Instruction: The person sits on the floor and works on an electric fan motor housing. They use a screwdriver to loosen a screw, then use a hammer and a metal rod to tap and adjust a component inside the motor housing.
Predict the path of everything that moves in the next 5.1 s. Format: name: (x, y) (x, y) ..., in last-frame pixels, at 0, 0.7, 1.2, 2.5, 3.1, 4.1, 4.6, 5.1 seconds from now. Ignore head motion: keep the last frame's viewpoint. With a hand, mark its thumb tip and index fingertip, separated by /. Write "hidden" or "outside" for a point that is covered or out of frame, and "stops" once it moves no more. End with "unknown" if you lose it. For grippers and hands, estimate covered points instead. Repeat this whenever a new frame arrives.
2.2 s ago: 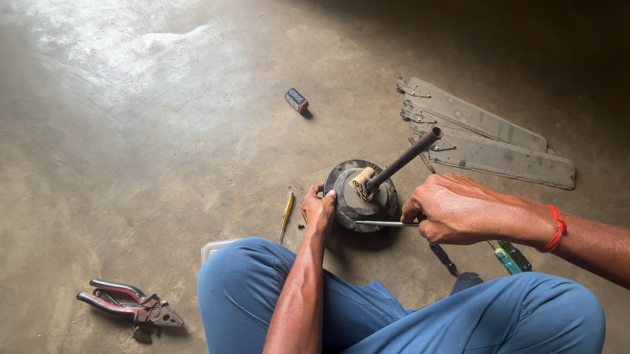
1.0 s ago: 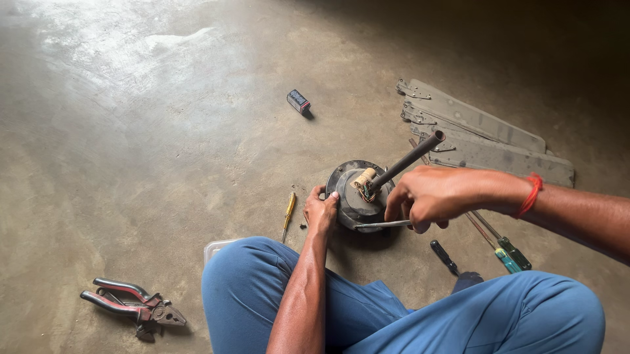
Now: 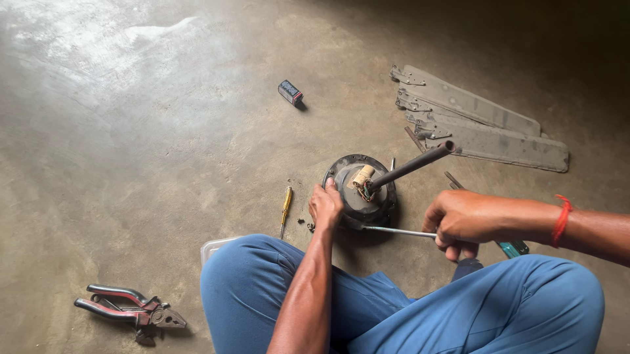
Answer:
long steel screwdriver with loop end: (423, 234) (422, 241) (421, 243) (438, 236) (440, 232) (437, 233) (434, 225) (442, 222)
left hand: (331, 179)/(327, 187) (326, 186)/(325, 199) (327, 187)/(325, 194) (324, 175)/(316, 179) (323, 171)/(317, 180) (317, 169)/(315, 178) (317, 170)/(315, 180) (316, 172)/(315, 184)
right hand: (438, 241)/(427, 239) (439, 249)/(424, 246) (438, 252)/(423, 250) (466, 244)/(440, 235) (470, 250)/(446, 233) (457, 239)/(440, 239) (442, 225)/(443, 235) (435, 193)/(445, 231)

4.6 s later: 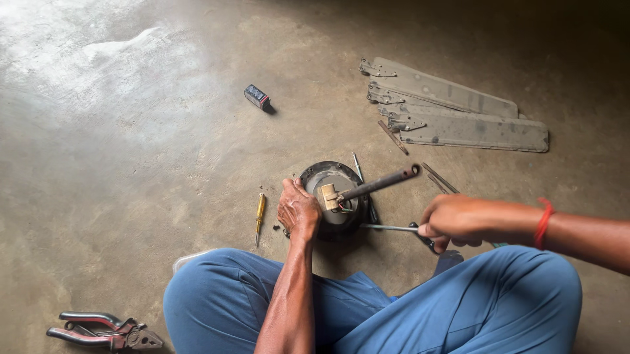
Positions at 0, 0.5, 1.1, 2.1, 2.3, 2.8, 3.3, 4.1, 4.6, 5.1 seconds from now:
long steel screwdriver with loop end: (417, 229) (423, 227) (429, 222) (425, 213) (427, 214) (426, 208) stops
right hand: (424, 229)/(428, 238) (414, 198)/(428, 234) (450, 221)/(432, 221) (441, 216)/(447, 225) (444, 219)/(449, 222) (448, 206)/(452, 212) (448, 207)/(448, 211) (447, 208)/(451, 212) (440, 213)/(449, 213) (444, 215)/(446, 215)

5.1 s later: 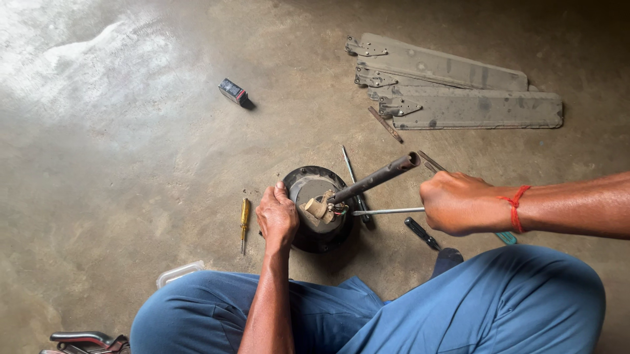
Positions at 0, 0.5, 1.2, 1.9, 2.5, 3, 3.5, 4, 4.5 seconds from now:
long steel screwdriver with loop end: (419, 209) (419, 211) (420, 210) (410, 204) (413, 211) (407, 208) (407, 211) stops
right hand: (443, 217)/(446, 215) (444, 220)/(449, 216) (445, 220)/(449, 216) (429, 208)/(440, 204) (426, 203)/(422, 209) (430, 215)/(416, 211) (434, 224)/(422, 221) (438, 220)/(421, 219) (428, 223)/(421, 221)

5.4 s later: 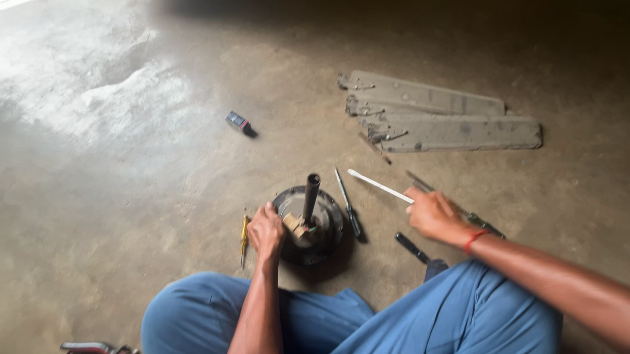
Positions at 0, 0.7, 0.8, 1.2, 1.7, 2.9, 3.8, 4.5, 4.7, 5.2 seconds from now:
long steel screwdriver with loop end: (402, 197) (371, 183) stops
short rusty metal chisel rod: (375, 148) (375, 148) (375, 148) (372, 146) (341, 194) (285, 231) (218, 239) (174, 248) (180, 243) (279, 245)
left hand: (267, 204)/(271, 212) (262, 203)/(265, 211) (264, 203)/(265, 210) (265, 207)/(263, 203) (268, 214)/(256, 203) (297, 244)/(293, 232) (229, 243)/(228, 229) (187, 249)/(183, 236) (194, 246)/(190, 231) (277, 257)/(280, 245)
right hand: (409, 210)/(407, 198) (389, 194)/(390, 194) (379, 175)/(383, 173) (380, 161)/(386, 150) (337, 223)/(333, 213) (315, 277)/(310, 279) (237, 259)/(236, 254) (240, 246)/(224, 244) (217, 249)/(200, 237) (298, 255)/(290, 247)

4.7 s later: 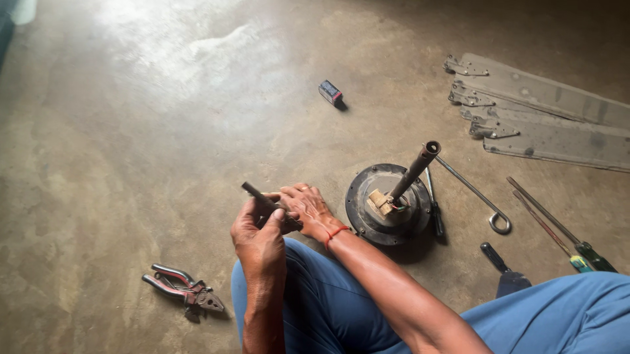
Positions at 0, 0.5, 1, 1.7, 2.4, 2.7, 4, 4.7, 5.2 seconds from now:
fan motor housing with downrod: (388, 204) (388, 204) (388, 204) (389, 200) (390, 203) (407, 207) stops
short rusty metal chisel rod: (270, 204) (357, 228) (442, 229) (455, 198) (452, 200) (458, 204) (531, 219) (570, 175) (481, 173)
left hand: (280, 208)/(278, 194) (352, 239)/(357, 227) (382, 239)/(399, 224) (397, 199)/(407, 179) (365, 197)/(380, 175) (348, 211)/(352, 203) (467, 253)/(456, 240) (438, 225)/(433, 216) (356, 175)/(360, 171)
right hand: (290, 214)/(277, 199) (372, 241)/(363, 231) (444, 225)/(438, 225) (452, 194)/(454, 194) (449, 195)/(453, 196) (454, 197)/(458, 198) (520, 206)/(534, 210) (558, 163)/(586, 170) (478, 168)/(473, 170)

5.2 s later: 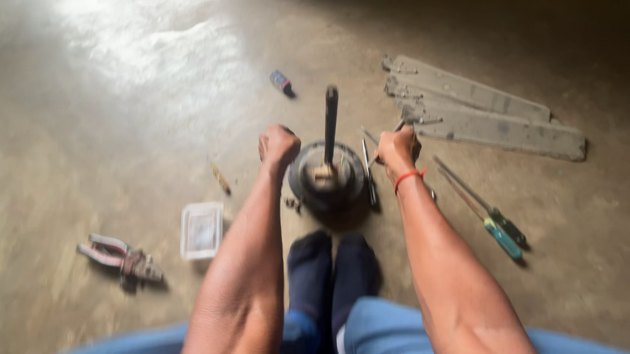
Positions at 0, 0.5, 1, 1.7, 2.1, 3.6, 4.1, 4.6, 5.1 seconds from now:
fan motor housing with downrod: (328, 177) (332, 170) (331, 174) (335, 190) (337, 194) (341, 187) stops
short rusty metal chisel rod: (389, 141) (377, 166) (372, 170) (384, 174) (390, 155) (366, 143) (370, 147) (365, 139) (345, 131)
wooden-handled hammer: hidden hidden hidden hidden hidden (529, 271) (480, 209) (483, 207) (468, 186)
left hand: (289, 141)/(294, 140) (316, 136)/(326, 133) (306, 146)/(316, 139) (304, 166)/(312, 156) (309, 158)/(310, 163) (363, 151)/(367, 137) (363, 156)/(370, 141) (365, 145)/(368, 134) (348, 130)/(349, 124)
right hand: (387, 137)/(385, 140) (380, 155)/(376, 162) (374, 157)/(370, 166) (387, 163)/(380, 169) (390, 150)/(390, 155) (368, 145)/(370, 142) (437, 179)/(445, 173) (479, 207)/(494, 215) (467, 194)/(471, 200)

